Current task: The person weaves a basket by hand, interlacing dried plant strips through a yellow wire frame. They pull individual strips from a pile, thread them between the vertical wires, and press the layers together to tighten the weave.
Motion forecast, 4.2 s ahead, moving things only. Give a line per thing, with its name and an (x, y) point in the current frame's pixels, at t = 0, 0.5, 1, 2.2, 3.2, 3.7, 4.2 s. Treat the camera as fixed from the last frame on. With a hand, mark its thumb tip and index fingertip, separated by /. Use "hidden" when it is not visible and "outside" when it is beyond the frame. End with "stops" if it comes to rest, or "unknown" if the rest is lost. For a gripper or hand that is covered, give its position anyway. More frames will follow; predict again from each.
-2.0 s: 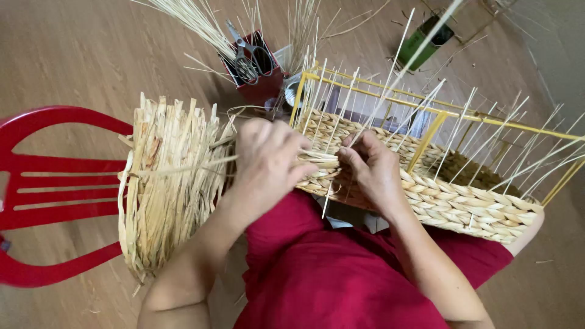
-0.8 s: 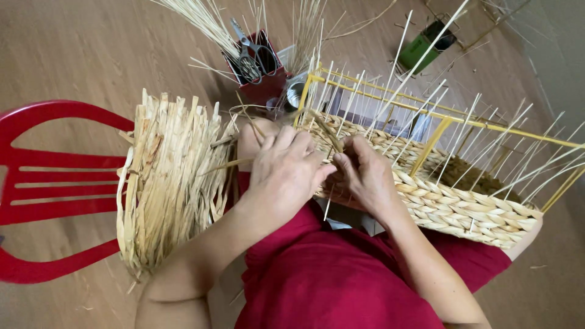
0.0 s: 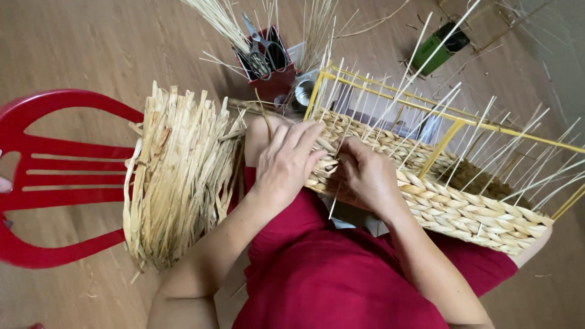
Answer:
woven basket with yellow wire frame: (431, 179) (416, 176) (416, 174) (427, 182) stops
long pale dried plant strip: hidden hidden (187, 137) (190, 130) (215, 140) (218, 137) (212, 129)
thin dried plant strip: (261, 110) (266, 139) (266, 139) hidden hidden hidden hidden
left hand: (326, 153)/(325, 124) (225, 115)/(226, 110) (212, 139)/(204, 136) (313, 155)/(320, 146) (335, 165)/(333, 157) (323, 178)/(321, 160) (305, 162)/(305, 151)
right hand: (341, 156)/(341, 145) (375, 164)/(375, 144) (391, 177)/(387, 167) (351, 157)/(354, 131) (349, 182)/(354, 180) (347, 143)/(350, 146) (322, 161)/(324, 149)

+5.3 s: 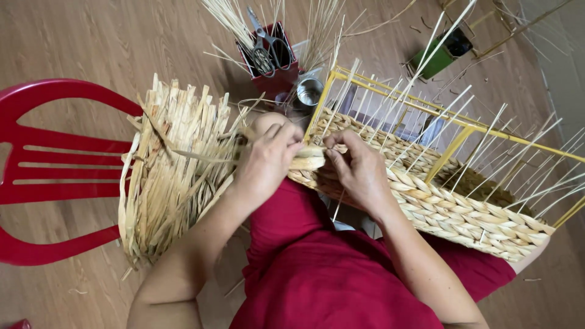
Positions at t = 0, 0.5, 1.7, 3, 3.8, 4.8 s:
long pale dried plant strip: (224, 161) (237, 156) (274, 62) (283, 77) (284, 166) (263, 167)
left hand: (300, 141)/(295, 130) (314, 164)/(316, 151) (318, 119)/(327, 124) (306, 157)/(296, 146) (309, 123)/(318, 117) (293, 192)/(286, 184)
right hand: (330, 154)/(329, 142) (328, 151)/(333, 141) (328, 141)/(326, 136) (312, 142)/(317, 131) (312, 137)/(314, 133) (293, 126)/(286, 109)

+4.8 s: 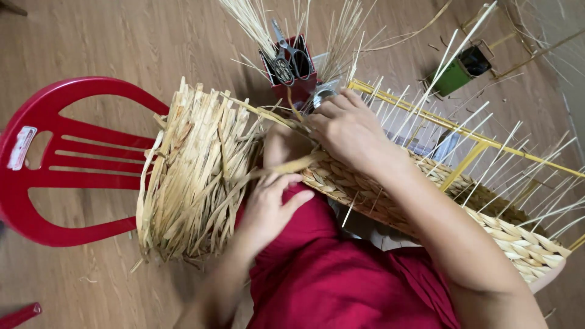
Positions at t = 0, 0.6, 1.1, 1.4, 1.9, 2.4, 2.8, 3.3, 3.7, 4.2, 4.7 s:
long pale dried plant strip: (279, 169) (255, 130) (313, 92) (329, 98) (338, 117) (368, 142) (464, 279) (393, 256) (396, 243) (370, 265) (388, 249)
left hand: (308, 195)/(301, 187) (298, 147)/(299, 142) (310, 130)/(314, 127) (318, 136)/(327, 131) (317, 137)/(323, 133) (316, 134)/(314, 130) (311, 140)/(322, 124) (328, 147)/(332, 135) (332, 144)/(333, 138) (337, 136)/(342, 137) (341, 135)/(345, 131)
right hand: (312, 130)/(306, 114) (311, 139)/(313, 131) (320, 157)/(307, 143) (344, 134)/(343, 112) (340, 138)/(340, 120) (367, 190)/(345, 160) (394, 235)/(385, 231) (359, 181)/(360, 163) (360, 150)/(358, 131) (320, 171)/(321, 162) (364, 172)/(366, 164)

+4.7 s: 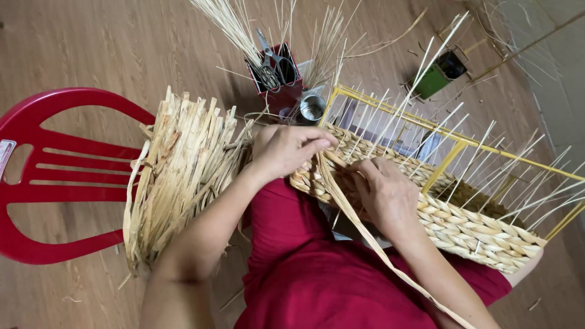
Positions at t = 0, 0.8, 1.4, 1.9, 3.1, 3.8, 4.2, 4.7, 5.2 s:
long pale dried plant strip: (379, 251) (445, 189) (456, 247) (450, 210) (342, 169) (365, 232) stops
brownish dried plant strip: hidden hidden hidden hidden hidden hidden (171, 142) (171, 124) (33, 108)
left hand: (330, 141)/(334, 137) (325, 140)/(330, 137) (341, 147)/(346, 149) (346, 136)/(347, 127) (343, 145)/(346, 139) (333, 145)/(339, 126) (169, 151)/(161, 148) (173, 137)/(177, 133) outside/(13, 74)
right hand: (354, 176)/(355, 168) (358, 144)/(354, 138) (370, 183)/(376, 177) (335, 179)/(345, 168) (353, 177)/(354, 174) (376, 181)/(379, 172) (423, 203)/(422, 198) (432, 195)/(429, 190) (400, 203)/(398, 192)

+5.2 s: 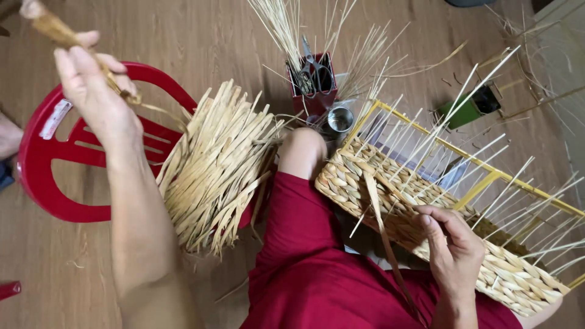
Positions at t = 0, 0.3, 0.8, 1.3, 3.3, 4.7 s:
long pale dried plant strip: (383, 233) (383, 233) (383, 233) (383, 233) (395, 248) (460, 266)
brownish dried plant strip: (105, 75) (339, 136) (412, 196) (427, 201) (443, 219) (392, 188)
left hand: (75, 49)/(96, 42) (329, 138)/(341, 141) (388, 208)/(398, 204) (370, 193)/(368, 216) (357, 168)/(362, 159) (381, 170)/(379, 163)
right hand: (425, 217)/(424, 206) (424, 201)/(423, 178) (491, 183)/(480, 178) (574, 204)/(548, 199) unknown

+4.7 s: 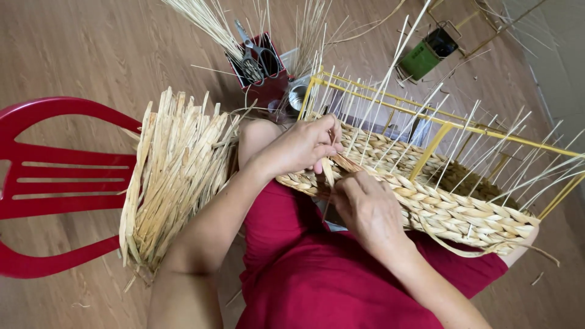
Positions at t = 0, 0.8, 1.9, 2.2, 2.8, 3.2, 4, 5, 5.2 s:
long pale dried plant strip: (430, 233) (444, 200) (453, 208) (451, 207) (454, 211) (462, 215) (457, 238) (381, 203) (376, 203)
brownish dried plant strip: (352, 166) (352, 187) (358, 185) (360, 173) (374, 169) (386, 170) (408, 178) (422, 156) (471, 210)
left hand: (338, 150)/(335, 144) (332, 157)/(337, 150) (341, 145)/(339, 134) (354, 156)/(357, 153) (361, 161)/(363, 158) (357, 165)/(360, 159) (353, 155)/(356, 149) (360, 157)/(361, 150) (360, 161)/(368, 153)
right hand: (338, 198)/(344, 186) (354, 144)/(359, 128) (368, 195)/(385, 178) (371, 187)/(381, 179) (371, 191)/(387, 166) (381, 174)/(384, 165) (375, 160)/(376, 152) (429, 177)/(422, 189) (419, 189)/(415, 181)

